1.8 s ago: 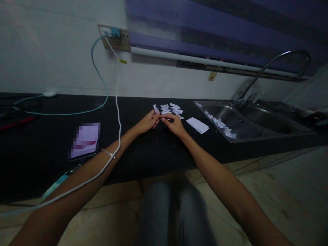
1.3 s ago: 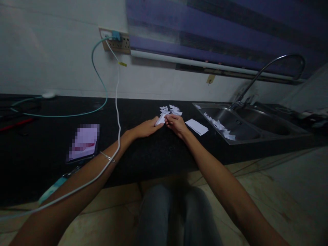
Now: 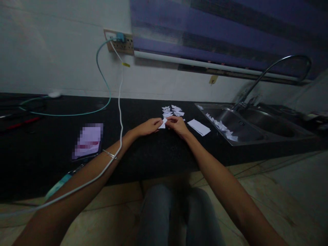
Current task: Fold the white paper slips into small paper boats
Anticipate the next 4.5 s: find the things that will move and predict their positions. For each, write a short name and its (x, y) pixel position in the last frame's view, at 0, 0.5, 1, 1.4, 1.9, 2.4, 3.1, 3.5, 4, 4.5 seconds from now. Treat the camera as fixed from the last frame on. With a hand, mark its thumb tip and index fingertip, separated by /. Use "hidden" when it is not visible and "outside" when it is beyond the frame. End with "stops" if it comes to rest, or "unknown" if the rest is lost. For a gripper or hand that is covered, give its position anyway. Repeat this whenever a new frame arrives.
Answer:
right hand: (165, 123)/(165, 121) (166, 118)/(168, 119) (165, 119)/(165, 120) (167, 120)/(167, 122) (169, 117)/(170, 120) (168, 115)/(170, 117) (167, 115)/(169, 120) (167, 116)/(169, 121) (167, 116)/(169, 119) (166, 118)/(167, 118)

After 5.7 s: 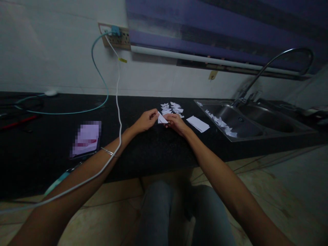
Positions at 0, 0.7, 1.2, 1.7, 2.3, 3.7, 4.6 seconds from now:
left hand: (160, 115)/(157, 119) (160, 115)/(158, 120) (160, 116)/(158, 121) (163, 118)/(155, 124) (161, 118)/(159, 123) (164, 116)/(160, 122) (162, 110)/(161, 125)

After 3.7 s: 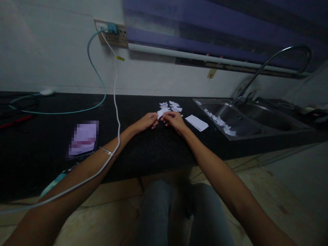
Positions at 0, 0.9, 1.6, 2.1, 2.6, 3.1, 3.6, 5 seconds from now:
folded white paper slip: (160, 114) (161, 118) (159, 119) (159, 121) (158, 118) (162, 114) (161, 113) (160, 117)
left hand: (162, 115)/(158, 122) (161, 109)/(160, 124) (162, 118)/(159, 127) (162, 116)/(158, 129) (163, 122)/(159, 127) (161, 120)/(161, 111) (159, 114)/(158, 114) (160, 116)/(159, 119)
right hand: (163, 116)/(162, 118) (161, 118)/(162, 120) (161, 118)/(160, 118) (160, 117)/(161, 119) (161, 116)/(162, 117) (165, 114)/(166, 112) stops

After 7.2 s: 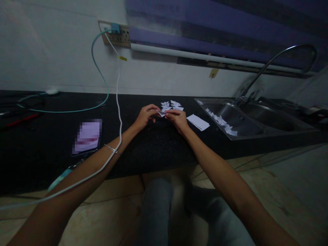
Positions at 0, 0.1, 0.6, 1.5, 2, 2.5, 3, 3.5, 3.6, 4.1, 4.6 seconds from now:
folded white paper slip: (161, 114) (161, 114) (160, 114) (160, 116) (160, 120) (161, 121) (160, 122) (161, 119) (161, 118) (162, 115) (159, 113)
left hand: (160, 111)/(160, 111) (160, 109)/(161, 113) (165, 116)/(163, 121) (160, 107)/(165, 124) (161, 110)/(162, 125) (162, 114)/(160, 125) (163, 117)/(163, 124) (163, 117)/(160, 123) (163, 113)/(159, 124) stops
right hand: (165, 115)/(165, 112) (165, 115)/(164, 113) (164, 115)/(164, 111) (162, 115)/(160, 116) (160, 118)/(160, 118) (161, 123)/(160, 120) (159, 121)/(162, 121) (159, 121)/(163, 125) (161, 119)/(163, 123) (163, 116)/(158, 115) (162, 114)/(156, 111)

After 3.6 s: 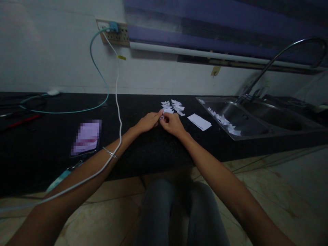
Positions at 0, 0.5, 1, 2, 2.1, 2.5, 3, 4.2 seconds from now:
left hand: (163, 113)/(159, 124) (165, 112)/(161, 125) (164, 114)/(159, 124) (162, 118)/(160, 124) (162, 118)/(161, 124) (163, 115)/(160, 121) (160, 109)/(159, 116) (159, 108)/(157, 116)
right hand: (162, 119)/(164, 123) (163, 116)/(158, 115) (162, 114)/(156, 110) (163, 114)/(164, 116) (162, 116)/(163, 117) (162, 115)/(163, 116) (165, 111)/(165, 112) (161, 115)/(163, 119)

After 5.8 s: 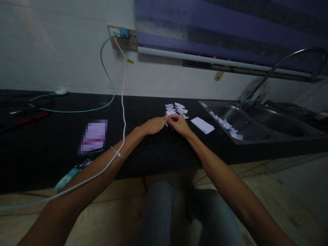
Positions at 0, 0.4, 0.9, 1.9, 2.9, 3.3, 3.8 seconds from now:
folded white paper slip: (167, 122) (166, 120) (165, 119) (169, 115) (181, 114) (184, 116) (184, 116)
left hand: (167, 120)/(168, 121) (167, 114)/(169, 124) (167, 114)/(163, 124) (167, 122)/(168, 121) (167, 119)/(164, 127) (168, 121)/(165, 128) (168, 121)/(165, 129)
right hand: (165, 118)/(167, 123) (165, 119)/(167, 123) (166, 116)/(168, 119) (168, 117)/(169, 117) (185, 114)/(182, 114) (199, 127)/(200, 125) (203, 127)/(203, 125)

